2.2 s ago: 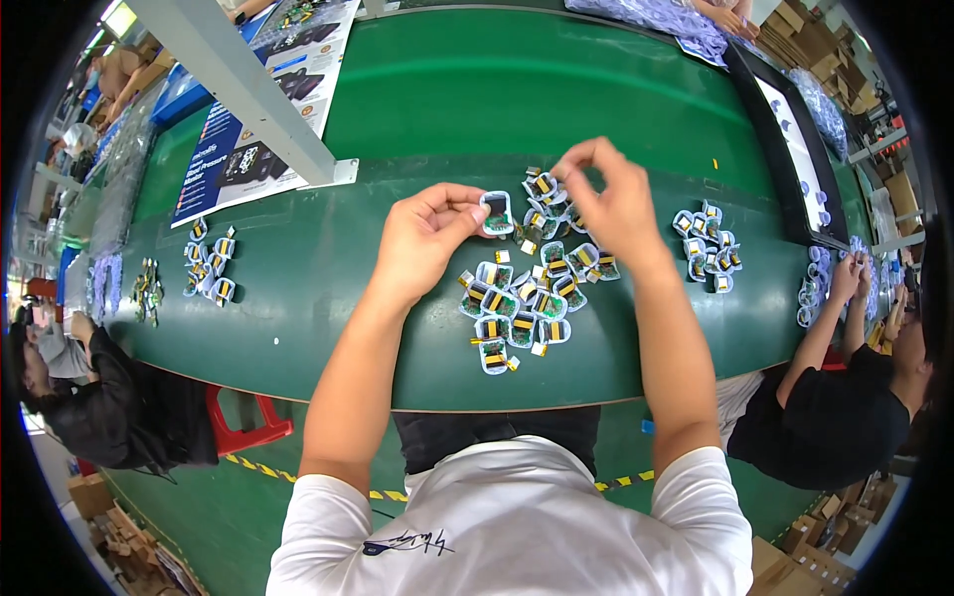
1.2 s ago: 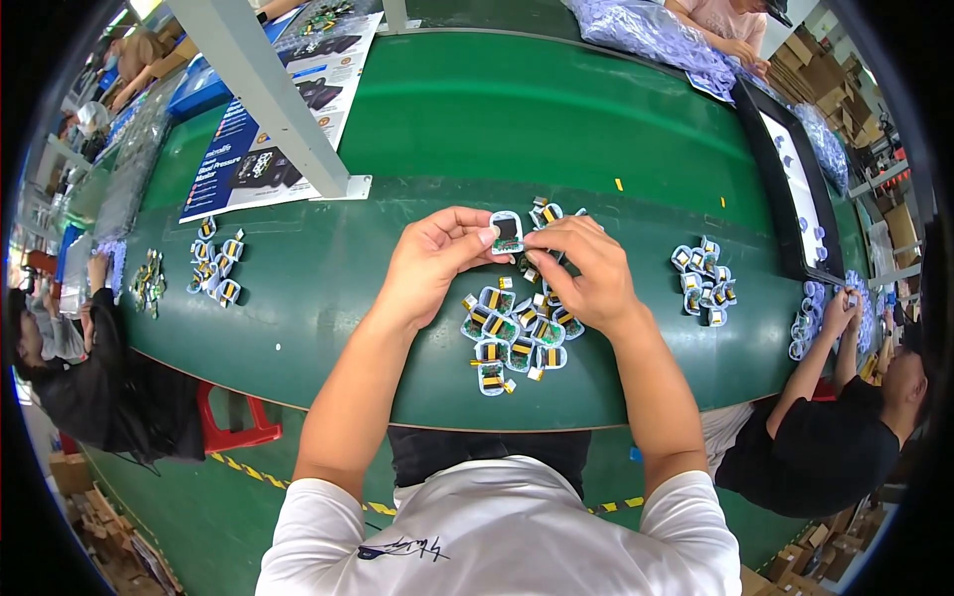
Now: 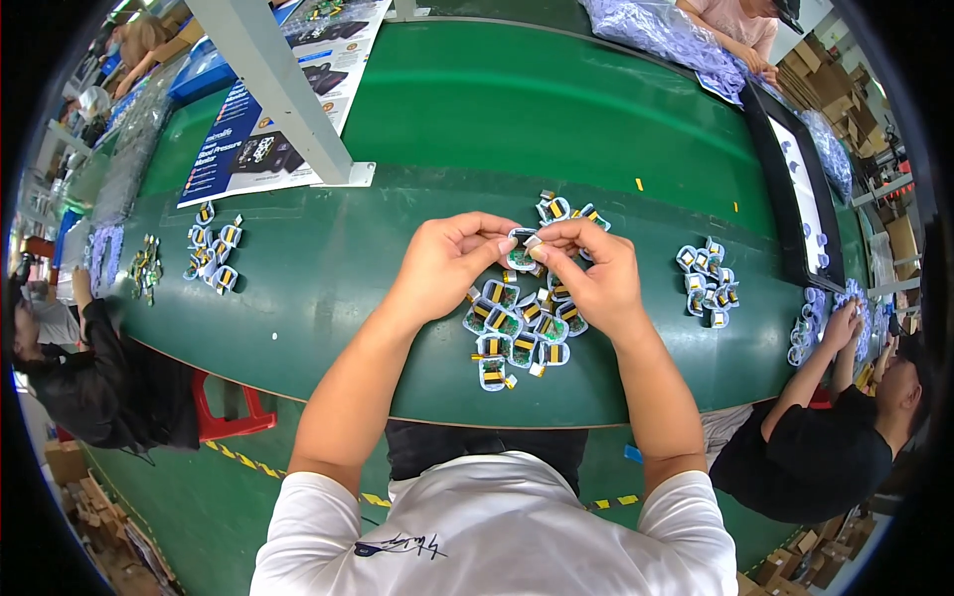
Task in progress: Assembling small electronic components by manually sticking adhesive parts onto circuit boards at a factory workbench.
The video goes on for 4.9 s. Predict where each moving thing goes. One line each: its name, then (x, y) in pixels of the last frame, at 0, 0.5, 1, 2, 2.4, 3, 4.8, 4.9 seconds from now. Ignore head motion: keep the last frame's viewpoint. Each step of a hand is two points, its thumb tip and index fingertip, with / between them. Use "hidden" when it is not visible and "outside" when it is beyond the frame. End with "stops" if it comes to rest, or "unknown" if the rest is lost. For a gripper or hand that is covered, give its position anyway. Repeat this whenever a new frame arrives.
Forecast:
small white casing with circuit board and battery: (522, 250) (524, 254) (516, 236) (516, 231) (514, 231) (579, 226) hidden hidden
bare green circuit board with battery: (533, 261) (533, 261) (533, 261) (533, 261) (533, 261) (533, 261) (150, 263) (149, 257)
left hand: (507, 242)/(514, 229) (509, 251)/(521, 237) (500, 239)/(510, 218) (501, 233)/(508, 210) (502, 234)/(510, 213) (514, 243)/(511, 226) (154, 243)/(163, 237) (161, 254)/(169, 249)
right hand: (538, 254)/(538, 237) (535, 256)/(537, 246) (547, 257)/(551, 245) (527, 258)/(538, 238) (520, 257)/(526, 242) (594, 224)/(599, 210) (692, 227)/(693, 217) (691, 227)/(691, 217)

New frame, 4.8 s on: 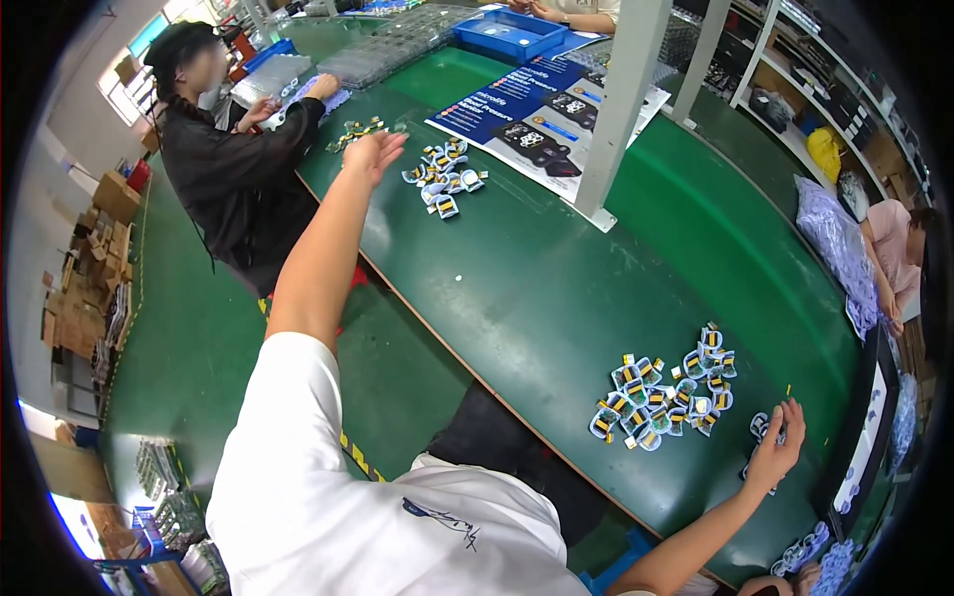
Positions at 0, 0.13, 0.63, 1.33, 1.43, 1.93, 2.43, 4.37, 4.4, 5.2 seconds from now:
bunch of white casings with circuit boards: (443, 177) (443, 177) (448, 188) (573, 305) (602, 333) (629, 338) (637, 355) (637, 367) stops
small white casing with circuit board and battery: hidden hidden hidden hidden hidden (701, 333) (712, 332) (691, 350) (691, 351) (691, 339)
left hand: (386, 128)/(394, 130) (384, 140)/(390, 142) (459, 158)/(463, 141) (596, 294)/(595, 278) (632, 327)/(632, 313) (626, 271)/(628, 257) (686, 329)/(688, 307) (681, 332)/(704, 338) (681, 333)/(704, 339) (684, 334)/(690, 333)
right hand: (780, 414)/(785, 407) (780, 413)/(784, 406) (766, 403)/(768, 396) (722, 369)/(729, 357) (725, 368)/(731, 355) (733, 359)/(734, 350) (716, 337)/(722, 332) (715, 357)/(721, 350) (715, 357)/(721, 350) (687, 358)/(702, 335)

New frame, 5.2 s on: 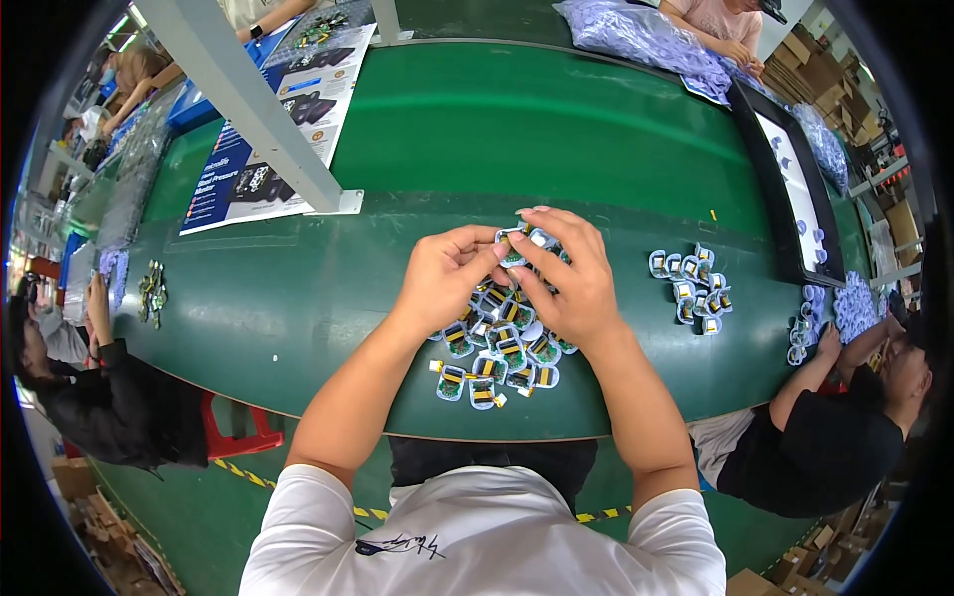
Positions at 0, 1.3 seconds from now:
right hand: (523, 269)/(517, 239) (527, 265)/(533, 260)

